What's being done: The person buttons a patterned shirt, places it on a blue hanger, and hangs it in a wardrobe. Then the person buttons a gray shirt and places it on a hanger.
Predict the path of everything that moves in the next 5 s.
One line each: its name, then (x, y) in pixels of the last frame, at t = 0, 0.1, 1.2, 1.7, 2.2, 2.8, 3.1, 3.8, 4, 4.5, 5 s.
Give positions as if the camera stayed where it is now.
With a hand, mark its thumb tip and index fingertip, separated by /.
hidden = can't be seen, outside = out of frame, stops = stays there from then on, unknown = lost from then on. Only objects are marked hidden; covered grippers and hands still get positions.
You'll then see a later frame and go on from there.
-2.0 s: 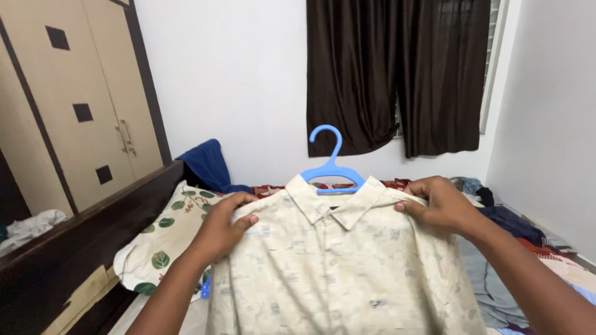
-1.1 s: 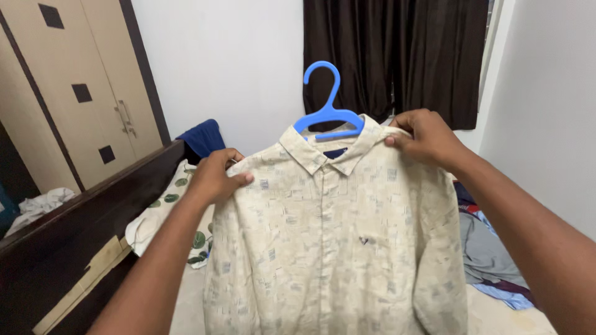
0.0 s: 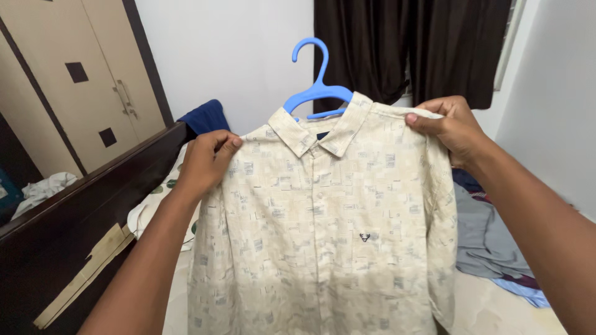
cream patterned shirt: (321, 228) (328, 218) (246, 134) (126, 89) (4, 65) outside outside outside outside outside outside
blue plastic hanger: (319, 90) (322, 89) (216, 28) outside outside outside outside outside outside outside outside
left hand: (241, 141)/(240, 147) (244, 143)/(241, 143) (114, 80)/(112, 65) outside outside outside outside outside outside outside outside
right hand: (407, 120)/(403, 123) (404, 116)/(401, 120) (314, 66)/(307, 72) outside outside outside outside outside outside outside outside

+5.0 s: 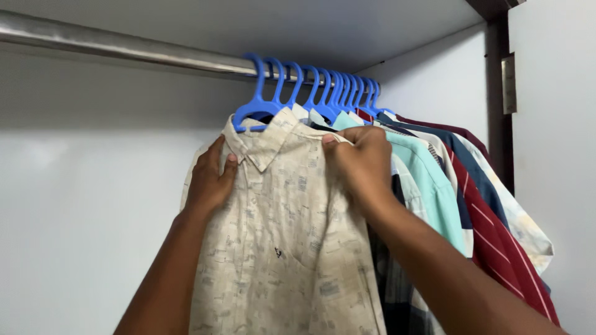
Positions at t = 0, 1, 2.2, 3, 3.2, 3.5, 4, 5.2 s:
cream patterned shirt: (277, 237) (273, 218) (216, 207) hidden hidden hidden hidden hidden
left hand: (235, 153)/(221, 135) (254, 176)/(221, 155) (370, 207)/(351, 180) outside outside outside outside outside
right hand: (327, 137)/(325, 150) (333, 157)/(360, 149) (400, 198)/(419, 196) outside unknown

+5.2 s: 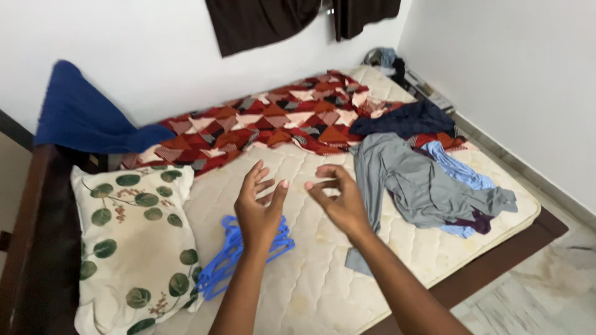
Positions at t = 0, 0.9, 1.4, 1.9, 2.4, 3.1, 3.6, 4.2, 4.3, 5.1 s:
gray shirt: (414, 184) (414, 184) (414, 184) (412, 184) (386, 223) (391, 266) (393, 290) (405, 284) (405, 283) (421, 330)
left hand: (287, 181)/(262, 158) (365, 165)/(346, 156) (371, 198)/(352, 189) (361, 201)/(361, 199) (346, 258)/(340, 244) outside (361, 320)/(359, 314) (377, 307)/(382, 310) (375, 311)/(379, 303) outside/(398, 333)
right hand: (306, 185)/(318, 170) (383, 159)/(391, 150) (397, 195)/(406, 176) (388, 206)/(390, 195) (377, 267)/(370, 250) (357, 305)/(369, 278) (400, 325)/(391, 326) (374, 307)/(385, 301) (377, 313)/(380, 302) (416, 332)/outside

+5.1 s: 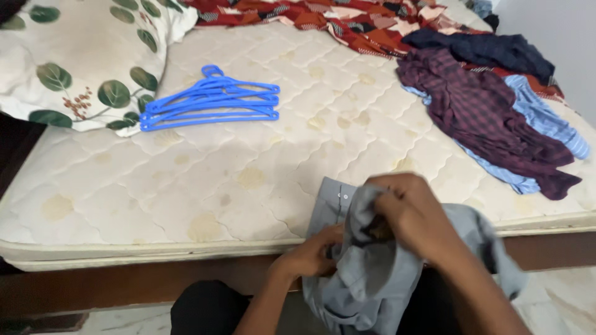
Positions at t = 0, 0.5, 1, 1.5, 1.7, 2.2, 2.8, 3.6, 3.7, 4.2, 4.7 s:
gray shirt: (382, 265) (360, 227) (420, 209) (422, 232) (369, 194) (399, 203) (317, 167) (317, 178) (317, 177) (315, 173) (317, 172)
left hand: (338, 266)/(352, 240) (264, 110)/(263, 82) outside (355, 45)/outside (365, 30)/(353, 8) (308, 130)/(316, 110) (296, 138)/(289, 135) (292, 145)/(289, 146) (292, 141)/(288, 142) (308, 142)/(306, 144) (312, 151)/(300, 161)
right hand: (379, 203)/(372, 216) (464, 104)/(448, 102) outside outside (501, 84)/(495, 79) (473, 57)/(441, 74) (337, 141)/(340, 146) (336, 144)/(338, 149) (343, 142)/(346, 149) (325, 135)/(326, 141) (324, 149)/(322, 131)

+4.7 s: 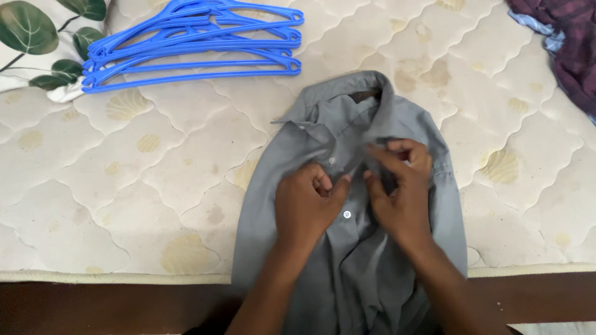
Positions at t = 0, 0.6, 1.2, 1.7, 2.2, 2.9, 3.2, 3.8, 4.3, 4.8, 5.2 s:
gray shirt: (351, 212) (350, 208) (350, 214) (353, 209) (353, 208) (351, 209) (352, 208) (354, 212) (359, 216) (413, 239) hidden
left hand: (347, 178)/(326, 193) (324, 177)/(319, 176) (335, 172)/(315, 183) (345, 224)/(356, 211) (357, 246)/(356, 235) (353, 230)/(347, 236) (351, 233)/(348, 234) (265, 143)/(263, 144) (286, 133)/(269, 121) outside unknown
right hand: (369, 174)/(370, 145) (416, 158)/(417, 153) (384, 172)/(382, 173) (350, 242)/(350, 244) (358, 247)/(370, 243) (359, 232)/(363, 210) (361, 232)/(363, 210) (426, 147)/(432, 144) (405, 128)/(426, 82) outside unknown

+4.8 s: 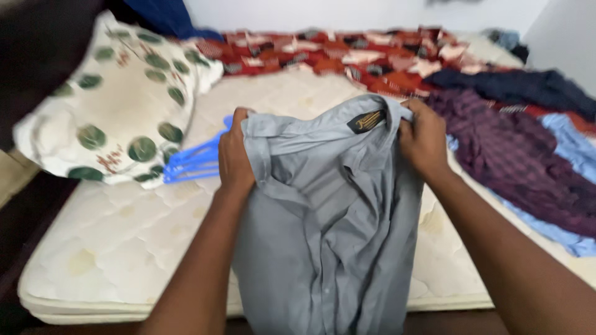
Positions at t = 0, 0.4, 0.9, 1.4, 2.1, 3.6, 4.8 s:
gray shirt: (326, 223) (358, 212) (368, 225) (348, 201) (332, 215) (333, 236) (334, 239)
left hand: (256, 129)/(252, 117) (253, 68)/(270, 25) (246, 76)/(252, 64) (268, 108)/(260, 108) (304, 178)/(300, 169) (311, 227)/(313, 227) (321, 240)/(320, 242)
right hand: (403, 118)/(400, 106) (534, 15)/outside (507, 47)/(489, 72) (414, 90)/(415, 76) (334, 178)/(336, 176) (325, 239)/(328, 231) (329, 243)/(327, 250)

